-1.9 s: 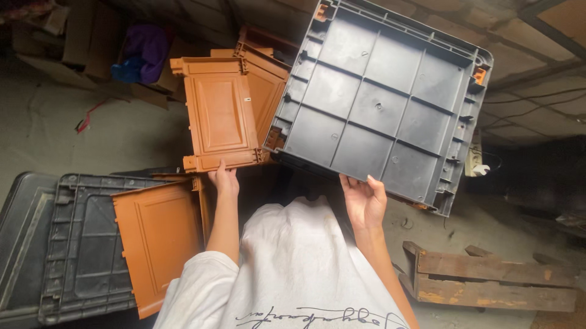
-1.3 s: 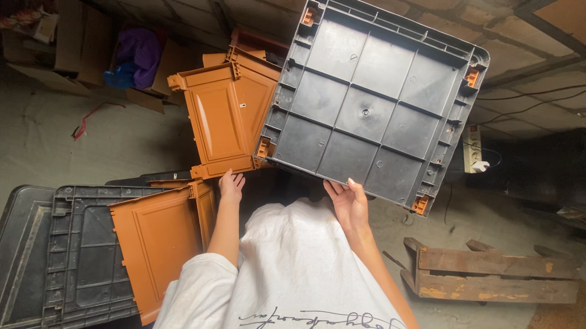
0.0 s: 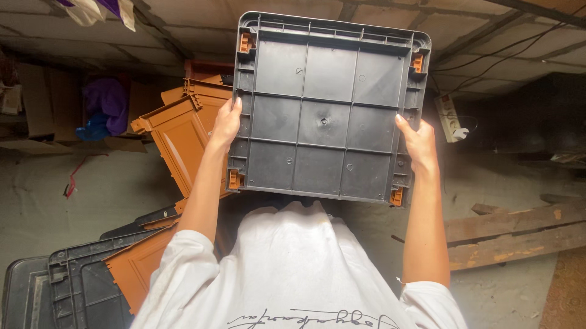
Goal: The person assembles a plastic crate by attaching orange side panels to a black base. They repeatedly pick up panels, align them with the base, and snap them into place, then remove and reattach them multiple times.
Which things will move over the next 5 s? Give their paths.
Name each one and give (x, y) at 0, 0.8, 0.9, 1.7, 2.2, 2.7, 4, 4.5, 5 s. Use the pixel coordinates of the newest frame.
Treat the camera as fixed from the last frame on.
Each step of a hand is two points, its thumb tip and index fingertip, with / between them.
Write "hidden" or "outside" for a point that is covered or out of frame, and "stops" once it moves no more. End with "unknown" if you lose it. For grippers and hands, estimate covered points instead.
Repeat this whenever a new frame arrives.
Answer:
black crate frame with orange sides: (324, 119) (331, 126) (328, 124) (325, 122) (325, 120) (332, 114) (313, 115) (316, 164) (318, 157)
left hand: (238, 99)/(241, 96) (225, 137)/(226, 126) (222, 139)/(214, 124) (230, 188)/(227, 155) (228, 182)/(216, 149) (236, 179)/(225, 143) (210, 175)/(185, 158) (203, 127)/(202, 130) (235, 78)/(229, 94)
right hand: (398, 119)/(397, 121) (411, 157)/(420, 148) (402, 163)/(411, 155) (400, 179)/(408, 170) (422, 184)/(421, 176) (426, 178)/(422, 172) (423, 162)/(414, 159) (435, 172)/(430, 156) (427, 132)/(422, 123)

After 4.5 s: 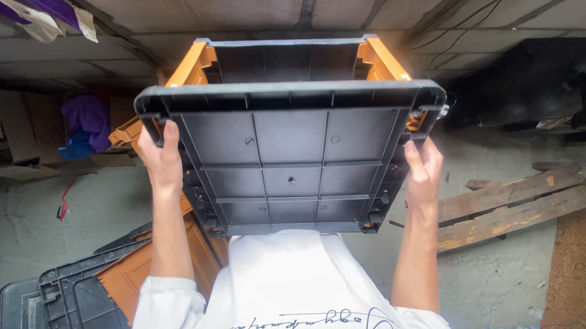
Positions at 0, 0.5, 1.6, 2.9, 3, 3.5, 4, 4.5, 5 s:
black crate frame with orange sides: (291, 151) (296, 144) (297, 121) (301, 115) (302, 116) (296, 120) (298, 119) (301, 125) (295, 126)
left hand: (173, 127)/(175, 131) (200, 76)/(200, 93) (305, 100)/(275, 64) (350, 207)/(350, 206) (356, 203)/(354, 191) (350, 186)/(356, 188) (348, 180)/(357, 175) (322, 193)/(332, 183) (272, 197)/(284, 196)
right hand: (408, 143)/(403, 128) (400, 106)/(395, 98) (385, 76)/(381, 79) (386, 174)/(373, 176) (390, 175)/(375, 176) (382, 186)/(374, 177) (382, 181)/(372, 169) (386, 174)/(384, 153) (379, 175)/(376, 160)

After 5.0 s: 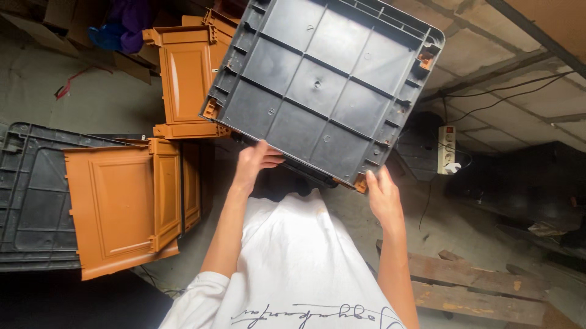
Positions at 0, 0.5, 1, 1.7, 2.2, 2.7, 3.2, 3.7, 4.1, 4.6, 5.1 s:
black crate frame with orange sides: (317, 85) (332, 81) (330, 79) (318, 83) (315, 93) (314, 89) (336, 92) (339, 107) (340, 110) (353, 111) (347, 116)
left hand: (261, 144)/(273, 153) (229, 101)/(232, 96) (224, 110)/(224, 100) (333, 181)/(339, 184) (322, 185)/(336, 193) (325, 177)/(335, 185) (359, 146)/(362, 140) (434, 133)/(427, 92) (444, 128)/(434, 87) (463, 112)/(459, 69) (460, 112)/(458, 69)
right hand: (369, 173)/(374, 161) (292, 164)/(316, 128) (303, 160)/(316, 128) (371, 166)/(372, 160) (368, 166)/(375, 180) (373, 178)/(375, 163) (440, 142)/(439, 132) (454, 71)/(445, 62) (465, 73)/(434, 72) (474, 72)/(448, 78) (479, 73)/(445, 72)

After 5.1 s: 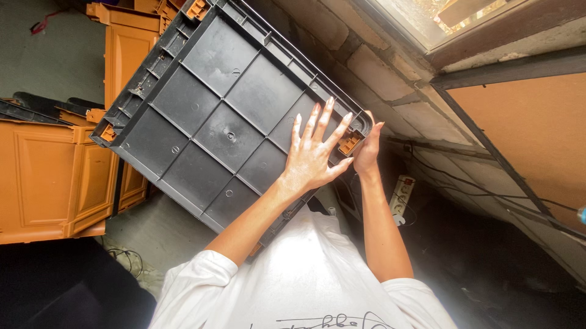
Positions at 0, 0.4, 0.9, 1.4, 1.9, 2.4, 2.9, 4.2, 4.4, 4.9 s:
black crate frame with orange sides: (231, 136) (214, 121) stops
orange side panel with white sticker: (126, 57) (126, 57) (126, 57) (126, 57) (126, 57) (142, 73) (129, 65) (69, 55) (48, 87) (69, 156)
left hand: (350, 160)/(350, 115) (308, 164)/(282, 123) (211, 189)/(193, 158) (95, 243)/(90, 229) (85, 213)/(63, 201) (87, 155)/(65, 132) (87, 151)/(69, 130) outside/(8, 131) outside (6, 174)/(34, 160)
right hand: (383, 122)/(356, 112) (352, 144)/(379, 125) (270, 206)/(293, 182) (159, 243)/(153, 233) (146, 176)/(148, 170) (136, 126)/(146, 128) (113, 110)/(105, 115) (97, 130)/(95, 119) (103, 163)/(101, 148) (118, 255)/(109, 237)

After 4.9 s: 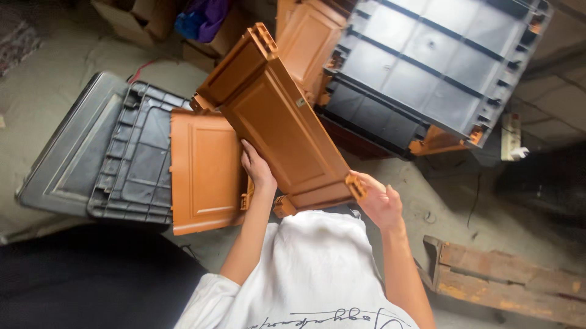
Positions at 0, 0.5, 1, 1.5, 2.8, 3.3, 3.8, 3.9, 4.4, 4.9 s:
black crate frame with orange sides: (426, 53) (426, 53) (426, 53) (426, 53) (432, 53) (428, 58) (426, 59) (424, 60) (442, 55) (442, 55)
orange side panel with white sticker: (277, 128) (419, 159) (574, 124) outside (571, 82) (558, 79) (544, 82) (544, 82) (501, 107) (517, 109)
left hand: (244, 144)/(252, 135) (378, 149)/(382, 147) (434, 100)/(433, 106) (465, 77)/(471, 66) (505, 70)/(532, 31) (504, 68)/(529, 31) (503, 68)/(529, 32) (503, 69)/(527, 34) (496, 83)/(514, 61) (440, 154)/(435, 158)
right hand: (372, 184)/(352, 175) (452, 211)/(439, 205) (584, 169)/(572, 158) outside outside outside outside (576, 141)/(579, 130) (476, 150)/(478, 148) (476, 154)/(480, 150)

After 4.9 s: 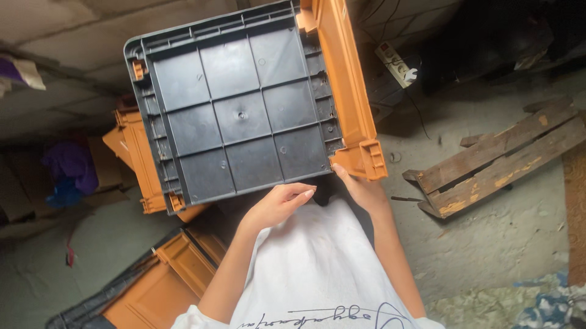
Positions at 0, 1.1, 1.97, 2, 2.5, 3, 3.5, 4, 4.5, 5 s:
orange side panel with white sticker: (346, 82) (358, 81) (354, 85) (355, 85) (352, 83) (358, 85) (358, 87) (366, 88) (373, 89) (366, 110)
left hand: (309, 195)/(313, 191) (296, 171)/(306, 170) (296, 170)/(306, 167) (297, 170)/(306, 167) (303, 170)/(312, 170) (304, 172)/(310, 174) (301, 173)/(306, 175) (303, 173)/(310, 175) (305, 173)/(306, 164) (311, 185)/(312, 179)
right hand: (338, 166)/(341, 154) (338, 167)/(343, 157) (361, 174)/(361, 160) (356, 175)/(361, 158) (336, 170)/(340, 157) (335, 171)/(340, 154) (337, 173)/(340, 156) (339, 167)/(341, 157) (351, 166)/(353, 159) (345, 172)/(350, 167)

